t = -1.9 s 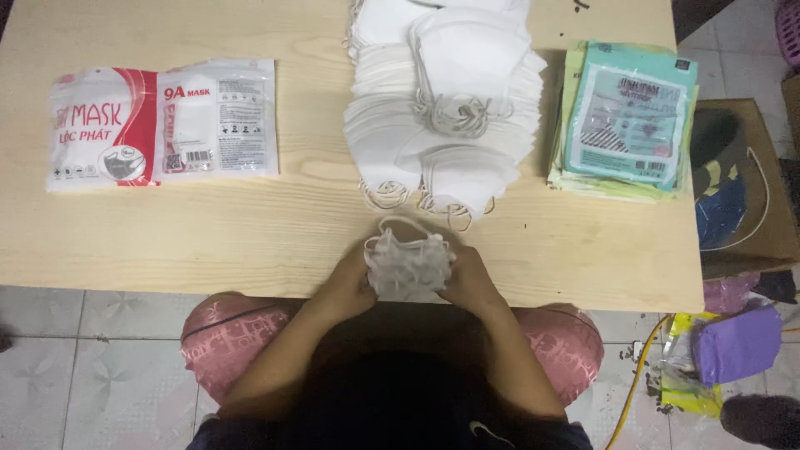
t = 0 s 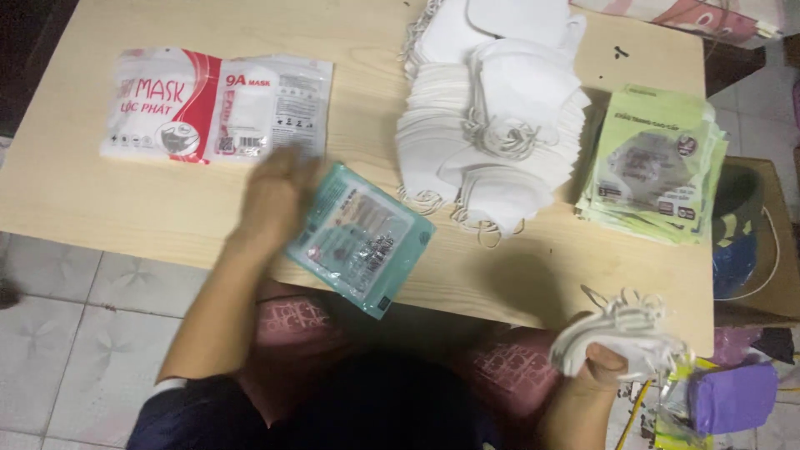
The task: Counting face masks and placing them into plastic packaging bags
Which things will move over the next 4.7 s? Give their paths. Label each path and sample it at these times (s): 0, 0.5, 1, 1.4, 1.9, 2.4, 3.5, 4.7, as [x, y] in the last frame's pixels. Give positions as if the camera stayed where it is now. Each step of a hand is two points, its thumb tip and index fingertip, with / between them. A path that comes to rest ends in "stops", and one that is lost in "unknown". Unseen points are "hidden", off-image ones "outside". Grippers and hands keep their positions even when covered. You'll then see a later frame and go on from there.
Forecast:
bundle of white face masks: hidden [533, 281] [428, 264] [416, 263] [418, 261] hidden hidden hidden
teal plastic mask bag: [360, 238] [350, 234] [349, 244] [336, 240] [354, 241] [373, 250] [415, 274] [259, 109]
left hand: [313, 192]/[328, 171] [387, 276]/[382, 251] [403, 260]/[405, 246] [375, 250]/[375, 236] [397, 262]/[396, 242] [415, 278]/[413, 262] [373, 262]/[382, 260] [270, 183]/[247, 166]

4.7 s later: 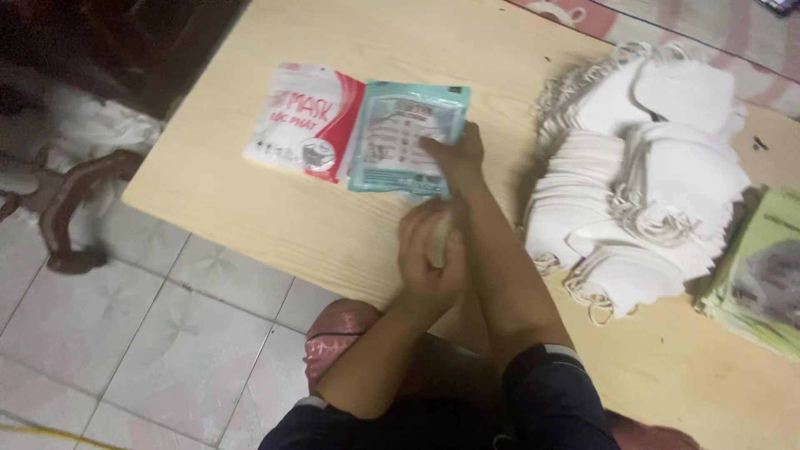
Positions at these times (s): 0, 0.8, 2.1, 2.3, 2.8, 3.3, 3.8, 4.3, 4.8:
stack of white face masks: [625, 278] [634, 273] [621, 316] [607, 311] [606, 306] [608, 315] [599, 308] [595, 305] [581, 296]
white folded face mask: hidden hidden hidden hidden hidden hidden [625, 266] [638, 274] [598, 315]
left hand: [458, 229]/[446, 210] [573, 262]/[580, 253] [576, 293]/[585, 280] [563, 280]/[572, 285] [563, 275]/[575, 285] [571, 282]/[585, 288] [553, 270]/[566, 276] [557, 267]/[565, 265] [552, 266]/[565, 264]
right hand: [418, 144]/[454, 126] [629, 272]/[654, 256] [622, 297]/[623, 284] [599, 296]/[603, 282] [613, 293]/[617, 285] [597, 303]/[598, 290] [636, 269]/[663, 264] [678, 275]/[681, 275] [619, 308]/[621, 297]

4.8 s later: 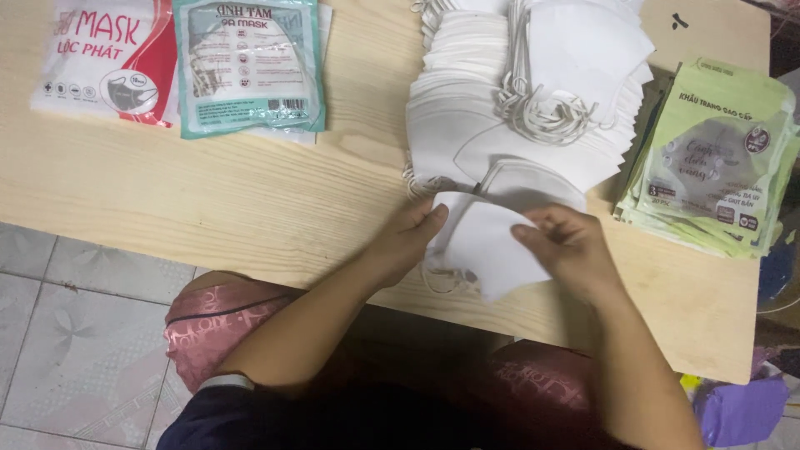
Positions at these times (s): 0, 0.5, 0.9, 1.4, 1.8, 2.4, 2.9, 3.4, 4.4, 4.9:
stack of white face masks: [450, 228] [466, 244] [470, 246] [470, 239] [466, 228] [447, 215] [456, 224] [455, 232] [464, 239] [449, 229]
a few white folded face masks: hidden hidden hidden hidden [532, 193] [572, 200] [485, 249] [487, 237] hidden hidden
white folded face mask: hidden hidden hidden hidden hidden hidden hidden hidden [522, 199] [494, 257]
left hand: [439, 198]/[458, 194] [458, 216]/[475, 203] [467, 229]/[484, 209] [458, 211]/[472, 207] [442, 204]/[453, 202] [425, 198]/[434, 185] [443, 195]/[467, 191] [442, 198]/[465, 205] [448, 196]/[461, 201] [442, 192]/[460, 195]
right hand: [516, 235]/[517, 221] [478, 228]/[486, 209] [483, 233]/[494, 224] [516, 206]/[533, 196] [555, 189]/[566, 179] [614, 200]/[632, 190] [509, 235]/[509, 218] [511, 222]/[524, 211] [546, 191]/[558, 190] [512, 232]/[517, 219]

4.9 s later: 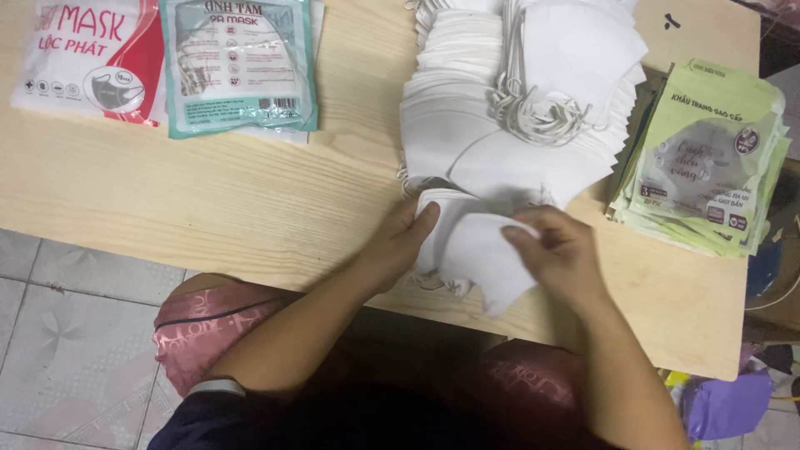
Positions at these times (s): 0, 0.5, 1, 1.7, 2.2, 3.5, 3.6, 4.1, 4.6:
stack of white face masks: [444, 230] [422, 189] [392, 170] [458, 253] [450, 231] [445, 231] [445, 227] [430, 226] [437, 232]
a few white folded face masks: hidden hidden hidden hidden [529, 185] [548, 197] [557, 215] [481, 244] [493, 214]
left hand: [436, 194]/[455, 196] [388, 168]/[393, 158] [348, 143]/[358, 136] [437, 201]/[463, 181] [434, 206]/[446, 198] [429, 213]/[444, 210] [429, 211]/[441, 205] [422, 193]/[454, 207] [425, 198]/[444, 218]
right hand: [507, 233]/[512, 220] [501, 199]/[499, 191] [465, 192]/[468, 176] [484, 235]/[487, 230] [519, 189]/[523, 197] [577, 196]/[590, 188] [587, 210]/[600, 196] [507, 226]/[511, 205] [542, 197]/[540, 196]

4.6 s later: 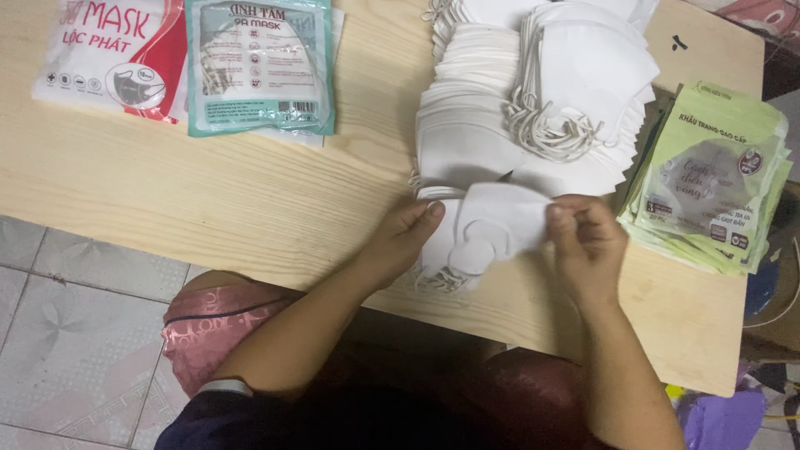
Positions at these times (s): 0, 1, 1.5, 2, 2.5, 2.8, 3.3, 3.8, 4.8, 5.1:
stack of white face masks: [448, 238] [457, 252] [448, 248] [459, 253] [453, 255] [459, 256] [472, 260] [482, 292] [461, 215] [458, 212]
white folded face mask: hidden [467, 164] [525, 235] hidden hidden hidden hidden hidden hidden hidden
white folded face mask: hidden hidden hidden hidden [454, 169] [525, 187] hidden hidden hidden hidden
left hand: [438, 204]/[455, 224] [449, 222]/[447, 247] [436, 202]/[462, 209] [447, 225]/[448, 243] [455, 217]/[442, 240] [451, 222]/[440, 244] [452, 222]/[468, 229] [492, 279]/[510, 274] [446, 184]/[456, 179] [445, 188]/[452, 182]
right hand: [552, 207]/[550, 206] [487, 170]/[501, 139] [568, 216]/[579, 209] [504, 209]/[508, 205] [474, 185]/[495, 156] [561, 189]/[576, 188] [505, 245]/[509, 239] [501, 262]/[492, 231] [624, 128]/[654, 113] [580, 87]/[643, 5]

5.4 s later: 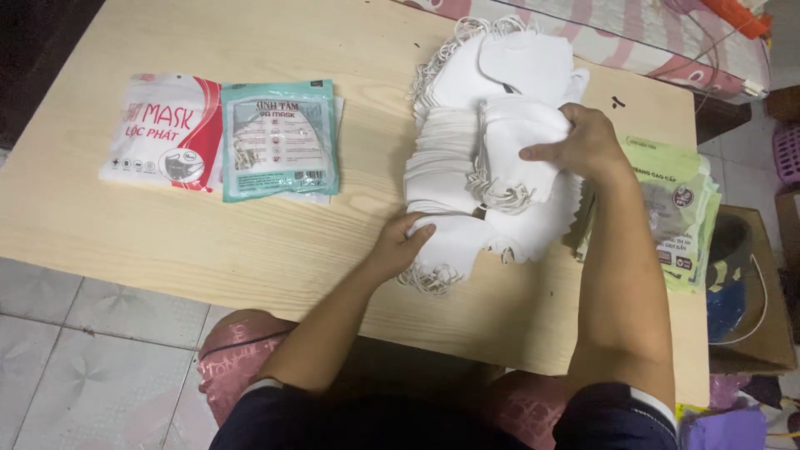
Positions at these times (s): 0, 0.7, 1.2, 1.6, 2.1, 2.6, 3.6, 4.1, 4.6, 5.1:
stack of white face masks: [448, 247] [441, 250] [440, 248] [440, 251] [428, 221] stops
thick batch of white face masks: [521, 150] [530, 247] stops
small bunch of white face masks: hidden [509, 133] [503, 132] [528, 218] [453, 287] [449, 267] [438, 265] [448, 278] [445, 264] [442, 266]
white folded face mask: hidden hidden hidden hidden hidden [527, 253] [482, 295] hidden hidden hidden
white folded face mask: hidden hidden hidden hidden hidden hidden hidden hidden [523, 256] [543, 256]
left hand: [432, 224]/[441, 223] [422, 224]/[431, 222] [423, 227]/[428, 221] [426, 236]/[433, 222] [427, 249]/[446, 249] [433, 246]/[440, 235] [428, 244]/[441, 239] [436, 251]/[447, 237] [420, 241]/[437, 232] [419, 248]/[431, 247]
right hand: [525, 161]/[548, 130] [529, 243]/[557, 218] [514, 140]/[521, 97] [553, 200]/[555, 203] [468, 273]/[468, 262] [515, 245]/[525, 236] [498, 275]/[504, 263] [481, 263]/[487, 253] [538, 247]/[551, 239] [579, 255]/[589, 246]

